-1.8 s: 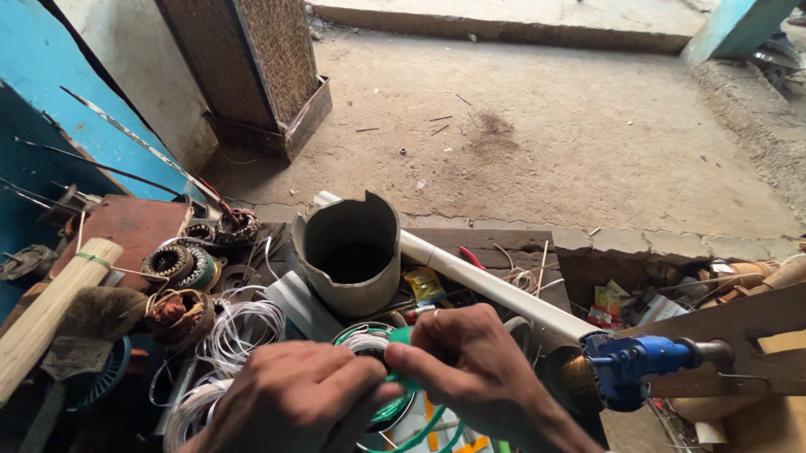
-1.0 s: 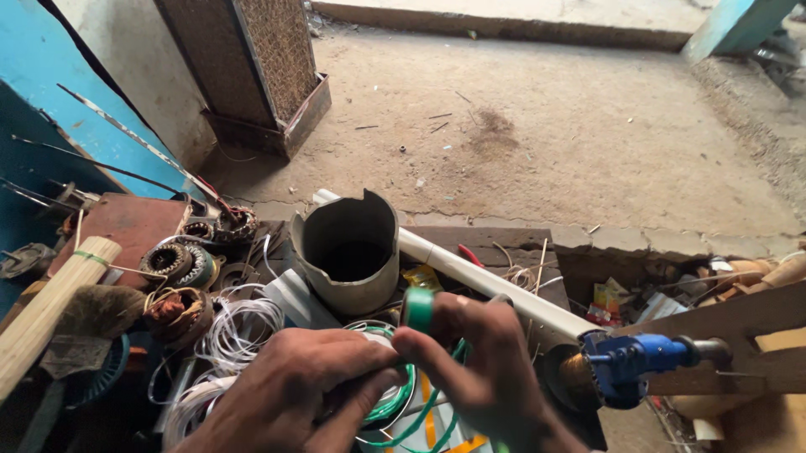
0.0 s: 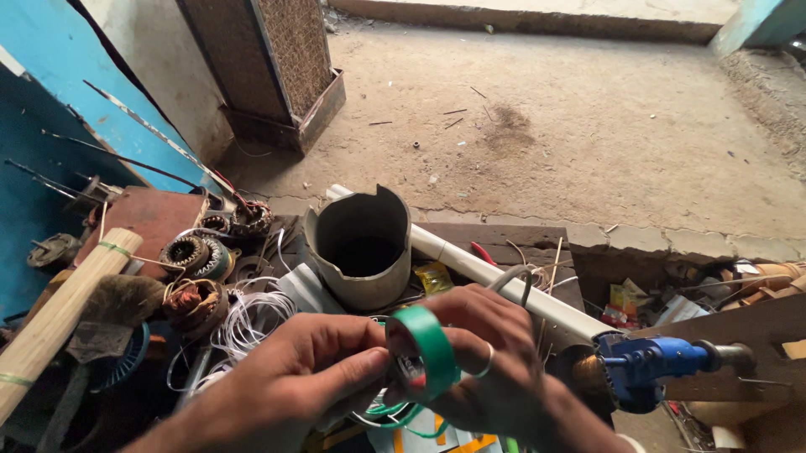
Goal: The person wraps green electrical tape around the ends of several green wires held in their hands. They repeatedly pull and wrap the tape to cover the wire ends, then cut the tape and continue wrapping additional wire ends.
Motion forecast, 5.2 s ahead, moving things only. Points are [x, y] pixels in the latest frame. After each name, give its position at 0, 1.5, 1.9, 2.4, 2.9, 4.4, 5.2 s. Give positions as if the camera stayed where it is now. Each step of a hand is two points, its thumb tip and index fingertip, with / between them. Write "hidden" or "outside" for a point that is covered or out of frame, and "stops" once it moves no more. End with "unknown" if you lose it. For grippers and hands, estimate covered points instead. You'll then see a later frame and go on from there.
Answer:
green electrical tape roll: [421, 354] [419, 319] [377, 360] [373, 350] [386, 331] [387, 409] [363, 328]
bunch of green wires: [422, 425] [420, 413] [415, 409] [396, 434] [396, 431] [405, 432] [393, 430]
left hand: [379, 366]/[395, 385] [382, 381]/[401, 367] [363, 377]/[369, 339] [344, 386]/[370, 390] [348, 410]/[354, 388] [341, 395]/[342, 376] [358, 319]/[357, 291]
right hand: [396, 383]/[411, 344] [408, 360]/[415, 342] [401, 353]/[407, 357] [359, 395]/[375, 357] [359, 365]/[381, 355] [387, 382]/[383, 371] [387, 374]/[392, 363]

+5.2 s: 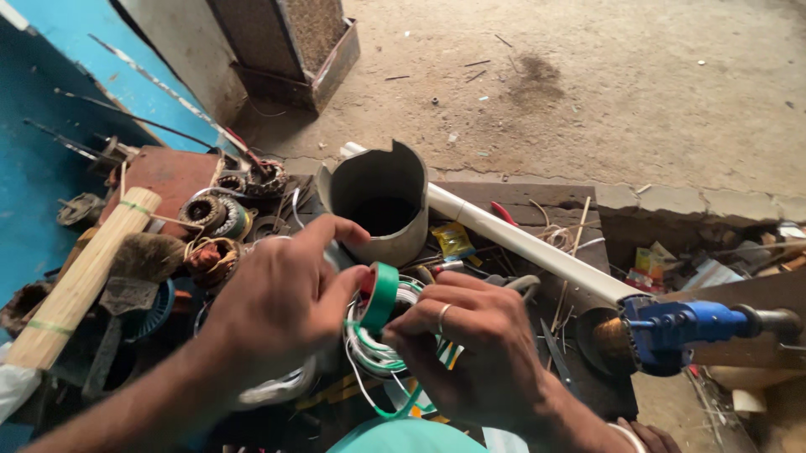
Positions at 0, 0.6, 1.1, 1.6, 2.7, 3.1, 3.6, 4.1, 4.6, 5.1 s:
green electrical tape roll: [377, 297] [408, 372] [383, 324] [367, 436] outside [427, 449] [345, 362] [407, 452] outside [377, 321]
bunch of green wires: [405, 400] [353, 363] [418, 398] [414, 403] [419, 409] [457, 411] [422, 406] [445, 423] [425, 415] [426, 394]
left hand: [371, 288]/[370, 259] [380, 421]/[398, 363] [379, 358]/[369, 310] [375, 393]/[368, 366] [383, 452]/[402, 414] [428, 421]/[420, 378] [401, 372]/[384, 351] [429, 417]/[427, 396] [439, 443]/[408, 410] [413, 366]/[422, 350]
right hand: [400, 344]/[405, 335] [420, 341]/[420, 336] [404, 344]/[419, 338] [399, 359]/[405, 351] [437, 399]/[437, 386] [449, 394]/[449, 387] [434, 396]/[437, 386] [460, 427]/[462, 423] [455, 419]/[457, 415] [449, 396]/[461, 388]

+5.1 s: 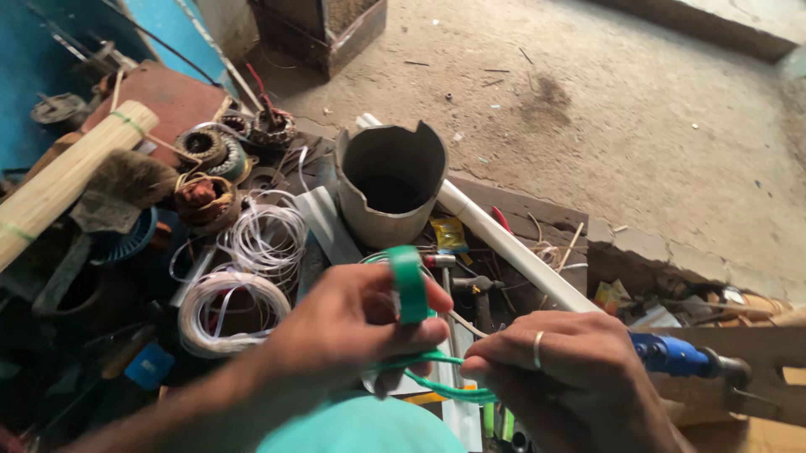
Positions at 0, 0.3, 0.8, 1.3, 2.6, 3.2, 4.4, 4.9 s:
green electrical tape roll: [404, 287] [437, 412] [445, 401] [392, 304] [418, 392] [426, 380] [419, 287] [458, 427]
bunch of green wires: [443, 365] [466, 385] [485, 388] [460, 368] [463, 357] [454, 372] [426, 367] [459, 370]
left hand: [435, 336]/[440, 324] [448, 369]/[457, 334] [439, 434]/[462, 401] [463, 339]/[437, 312] [458, 382]/[448, 346] [454, 357]/[464, 322] [446, 345]/[437, 322] [435, 381]/[444, 367]
right hand: [469, 371]/[482, 366] [497, 381]/[497, 374] [496, 384]/[499, 382] [491, 374]/[514, 377] [492, 367]/[513, 380] [488, 367]/[510, 370] [457, 378]/[463, 366] [476, 372]/[473, 364]

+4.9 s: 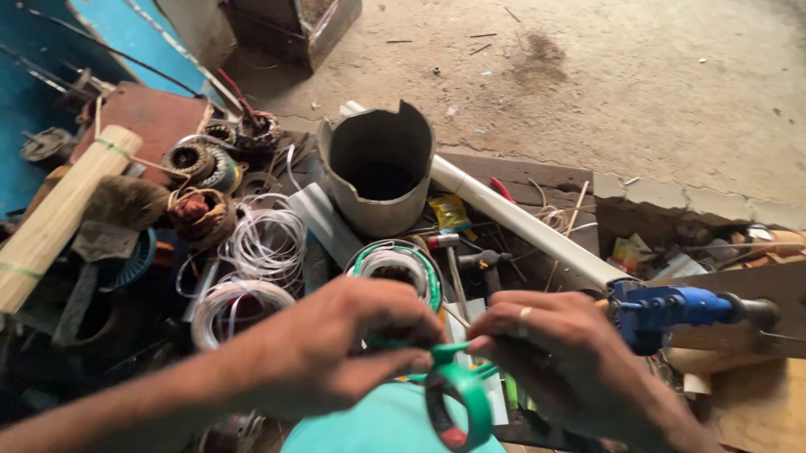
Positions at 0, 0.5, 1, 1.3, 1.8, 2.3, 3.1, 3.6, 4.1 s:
green electrical tape roll: [457, 406] [429, 357] [434, 295] [468, 357] [462, 355] [477, 298] [447, 318] [471, 289] [449, 362]
bunch of green wires: [456, 350] [474, 371] [441, 354] [475, 330] [507, 367] [457, 346] [486, 365] [465, 338] [486, 358]
left hand: [430, 363]/[440, 348] [444, 360]/[450, 329] [454, 344]/[452, 315] [463, 339]/[467, 323] [460, 353]/[467, 322] [468, 332]/[470, 314] [481, 334]/[469, 299] [475, 321]/[481, 307] [454, 355]/[473, 326]
right hand: [475, 350]/[471, 342] [480, 346]/[487, 353] [472, 357]/[466, 340] [499, 332]/[495, 324] [492, 332]/[497, 340] [484, 342]/[488, 337] [496, 311]/[493, 318] [492, 330]/[495, 324] [489, 312]/[494, 315]

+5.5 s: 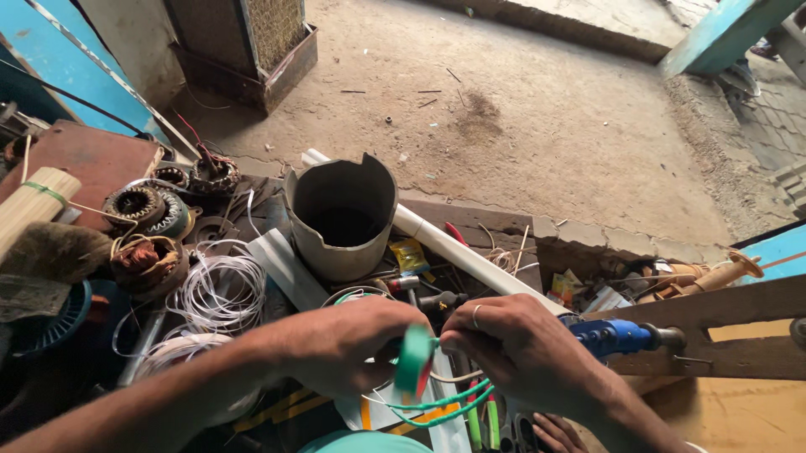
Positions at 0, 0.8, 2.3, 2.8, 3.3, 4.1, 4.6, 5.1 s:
green electrical tape roll: [414, 364] [411, 321] [403, 372] [408, 348] [400, 281] [401, 348] [374, 269] [391, 348]
bunch of green wires: [448, 398] [420, 359] [447, 394] [443, 405] [432, 388] [446, 400] [447, 397] [443, 388]
left hand: [413, 376]/[427, 354] [418, 344]/[420, 335] [430, 332]/[431, 327] [415, 370]/[418, 341] [414, 309]/[413, 302] [409, 362]/[415, 336] [418, 292]/[404, 282] [405, 324]/[412, 316]
right hand: [447, 339]/[449, 336] [439, 358]/[438, 350] [457, 343]/[458, 342] [440, 338]/[443, 336] [429, 334]/[436, 327] [432, 332]/[436, 326] [431, 321]/[434, 320] [433, 330]/[431, 323]

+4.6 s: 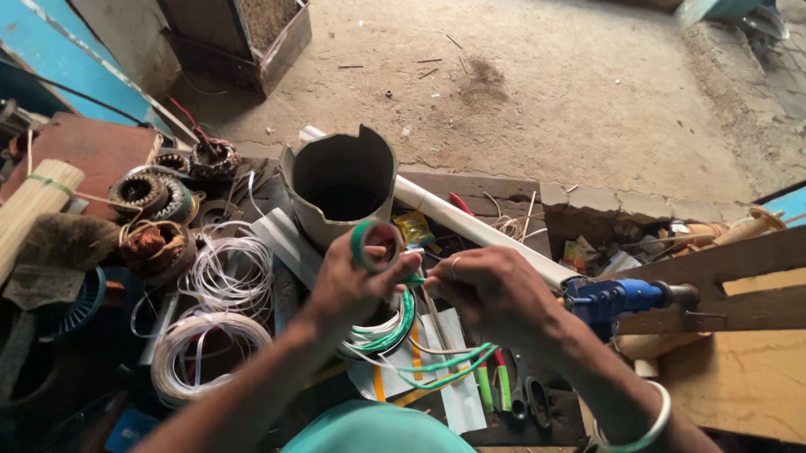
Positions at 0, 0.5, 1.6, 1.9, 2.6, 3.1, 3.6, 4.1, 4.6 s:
green electrical tape roll: [375, 245] [395, 321] [413, 266] [400, 335] [381, 298] [409, 278] [364, 334] [370, 293] [395, 310]
left hand: [419, 266]/[406, 258] [408, 298]/[415, 291] [420, 295]/[421, 285] [405, 294]/[408, 302] [416, 294]/[396, 276] [417, 301]/[420, 289] [385, 335]/[388, 309] [388, 294]/[390, 276] [400, 292]/[413, 279]
right hand: [433, 292]/[436, 291] [435, 301]/[432, 294] [425, 301]/[428, 297] [420, 296]/[427, 293] [418, 291]/[419, 290] [414, 305]/[417, 301] [408, 296]/[425, 296] [408, 289]/[417, 289] [411, 296]/[419, 292]

